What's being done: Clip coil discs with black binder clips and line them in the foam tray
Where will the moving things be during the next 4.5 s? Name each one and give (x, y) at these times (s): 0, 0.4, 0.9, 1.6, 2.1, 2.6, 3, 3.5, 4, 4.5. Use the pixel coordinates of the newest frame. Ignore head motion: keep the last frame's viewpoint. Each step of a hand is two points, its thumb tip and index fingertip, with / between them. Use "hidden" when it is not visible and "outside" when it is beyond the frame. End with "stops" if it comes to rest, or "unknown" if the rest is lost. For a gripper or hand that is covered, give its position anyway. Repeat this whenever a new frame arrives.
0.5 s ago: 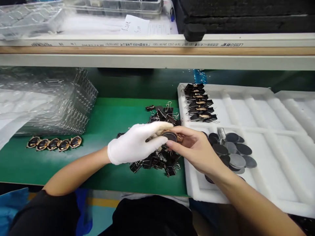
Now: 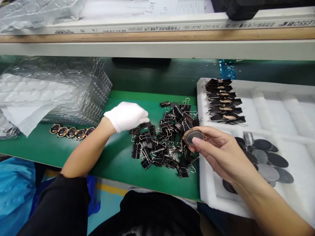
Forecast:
gold-rimmed round case: (193, 136) (189, 146) (191, 147) (203, 141) (247, 122) (188, 121) (153, 104) (141, 114) (139, 114) (139, 111)
dark grey disc: (195, 138) (191, 148) (193, 149) (204, 142) (254, 119) (190, 120) (154, 102) (140, 114) (139, 113) (139, 109)
black binder clip: (145, 125) (177, 128) (178, 140) (193, 145) (241, 133) (192, 134) (149, 106) (145, 110) (142, 112) (142, 109)
black binder clip: hidden hidden hidden (137, 132) (135, 132) (131, 116) (133, 117) (133, 117) (134, 117) (131, 115)
left hand: (149, 120)/(138, 123) (175, 125)/(158, 137) (177, 149)/(154, 145) (181, 152)/(162, 155) (138, 137)/(136, 128) (124, 112)/(137, 111) (129, 92)/(128, 98) (125, 99)/(123, 101) (126, 100)/(125, 102) (112, 94)/(125, 95)
right hand: (191, 138)/(189, 131) (187, 152)/(187, 144) (186, 155)/(187, 147) (198, 146)/(194, 136) (245, 116)/(240, 122) (181, 120)/(180, 117) (145, 114)/(147, 107) (144, 119)/(140, 110) (140, 122)/(135, 113) (136, 118)/(134, 113)

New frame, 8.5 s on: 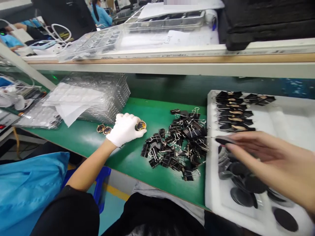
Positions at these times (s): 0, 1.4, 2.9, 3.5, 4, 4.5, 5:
gold-rimmed round case: (141, 126) (207, 131) (211, 128) (233, 126) (206, 137) (208, 136) (220, 146)
dark grey disc: (224, 141) (209, 133) (211, 131) (234, 127) (207, 139) (209, 138) (219, 148)
black binder clip: hidden (189, 127) (201, 134) (229, 137) hidden hidden hidden
black binder clip: hidden hidden hidden (186, 114) (196, 128) (197, 129) (207, 149)
left hand: (144, 129)/(138, 124) (185, 126)/(170, 127) (190, 140)/(172, 140) (185, 119)/(178, 113) (195, 123)/(183, 133) (191, 137)/(172, 136) (200, 154)/(177, 155)
right hand: (221, 147)/(220, 142) (205, 133)/(207, 130) (207, 132)/(208, 129) (230, 122)/(228, 122) (201, 139)/(201, 130) (205, 137)/(204, 130) (214, 151)/(211, 148)

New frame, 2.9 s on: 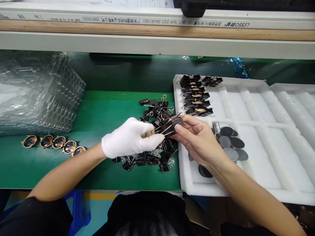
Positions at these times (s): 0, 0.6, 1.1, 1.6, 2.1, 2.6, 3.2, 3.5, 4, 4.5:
gold-rimmed round case: (177, 122) (197, 116) (174, 133) (175, 131) (187, 139) (187, 139) (178, 133) (181, 133) (215, 116) (223, 81)
dark grey disc: (178, 124) (197, 115) (175, 133) (177, 132) (187, 139) (187, 141) (178, 135) (180, 136) (208, 118) hidden
black binder clip: (169, 128) (194, 127) hidden hidden hidden (200, 138) (190, 134) (193, 136) (223, 118) (226, 80)
black binder clip: hidden (154, 106) (164, 122) (164, 123) (176, 143) (176, 144) (168, 135) (170, 137) (195, 120) (211, 84)
left hand: (159, 137)/(140, 141) (154, 112)/(146, 106) (161, 118)/(151, 130) (160, 133)/(140, 136) (170, 151)/(148, 157) (170, 140)/(156, 156) (169, 139)/(161, 137) (170, 139)/(165, 141) (162, 130)/(161, 116) (153, 124)/(153, 118)
right hand: (174, 126)/(174, 122) (194, 111)/(191, 111) (169, 135)/(168, 124) (173, 132)/(171, 123) (183, 144)/(180, 140) (182, 147)/(178, 140) (176, 143)/(173, 130) (176, 143)/(174, 139) (206, 121)/(204, 116) (216, 84)/(220, 80)

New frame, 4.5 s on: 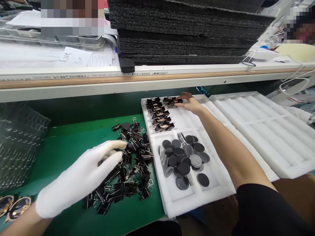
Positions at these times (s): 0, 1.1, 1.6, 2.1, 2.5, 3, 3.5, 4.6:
gold-rimmed round case: (176, 102) (170, 108) stops
gold-rimmed round case: hidden hidden (29, 222) (84, 186) (126, 168) (134, 155) (140, 156) (131, 176)
dark grey disc: hidden hidden hidden (149, 162) (132, 165) (139, 154) (144, 154) (137, 175)
black binder clip: hidden hidden hidden hidden hidden hidden (113, 157) (129, 160)
left hand: (120, 155)/(123, 145) (68, 172)/(79, 153) (45, 224)/(45, 200) (99, 188)/(91, 168) (137, 169)/(124, 161) (124, 158)/(123, 144) (113, 154)/(98, 164) (129, 163)/(106, 175)
right hand: (174, 104)/(176, 100) (183, 121)/(187, 118) unknown

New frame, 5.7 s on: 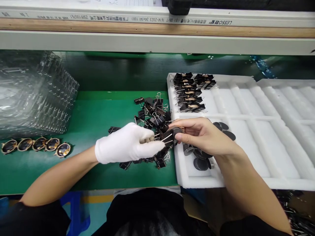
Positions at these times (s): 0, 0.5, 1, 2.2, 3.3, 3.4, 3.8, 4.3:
gold-rimmed round case: (176, 133) (178, 119) (178, 124) (177, 117) (177, 136) (173, 133) (175, 133) (225, 80)
dark grey disc: (177, 134) (180, 118) (182, 121) (178, 120) (176, 132) (174, 129) (173, 135) hidden
black binder clip: (168, 138) (182, 122) (186, 115) (190, 115) (191, 134) (187, 131) (183, 135) (230, 81)
black binder clip: (114, 130) (114, 132) (114, 133) (164, 122) (162, 134) (160, 132) (164, 134) (214, 83)
left hand: (161, 144)/(140, 148) (139, 117)/(126, 129) (116, 133)/(103, 140) (156, 131)/(137, 135) (158, 122)/(153, 147) (160, 123)/(149, 143) (159, 133)/(153, 130) (154, 132)/(155, 122)
right hand: (173, 137)/(166, 130) (184, 122)/(176, 110) (181, 122)/(181, 118) (178, 118)/(179, 113) (175, 137)/(183, 123) (175, 137)/(178, 115) (169, 140)/(165, 131) (221, 84)/(220, 82)

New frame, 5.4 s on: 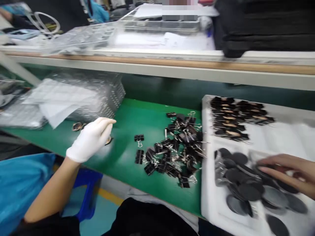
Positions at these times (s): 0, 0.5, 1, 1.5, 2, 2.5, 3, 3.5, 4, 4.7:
gold-rimmed round case: (108, 140) (107, 140) (137, 131) (202, 140) (193, 146) (202, 147) (203, 152) (202, 152) (213, 140) (210, 139)
dark grey disc: hidden hidden hidden (204, 143) (195, 147) (204, 148) (203, 153) (202, 154) (214, 141) (211, 140)
black binder clip: (139, 138) (139, 138) (139, 138) (139, 138) (139, 138) (152, 137) (170, 135) (192, 141) (198, 143) (198, 142)
left hand: (112, 128)/(118, 124) (113, 145)/(109, 136) (139, 127)/(141, 125) (203, 136)/(210, 132) (191, 150)/(201, 125) (159, 147)/(154, 137) (166, 131)/(156, 140) (190, 147)/(170, 145) (188, 147)/(170, 146) (192, 145)/(179, 152)

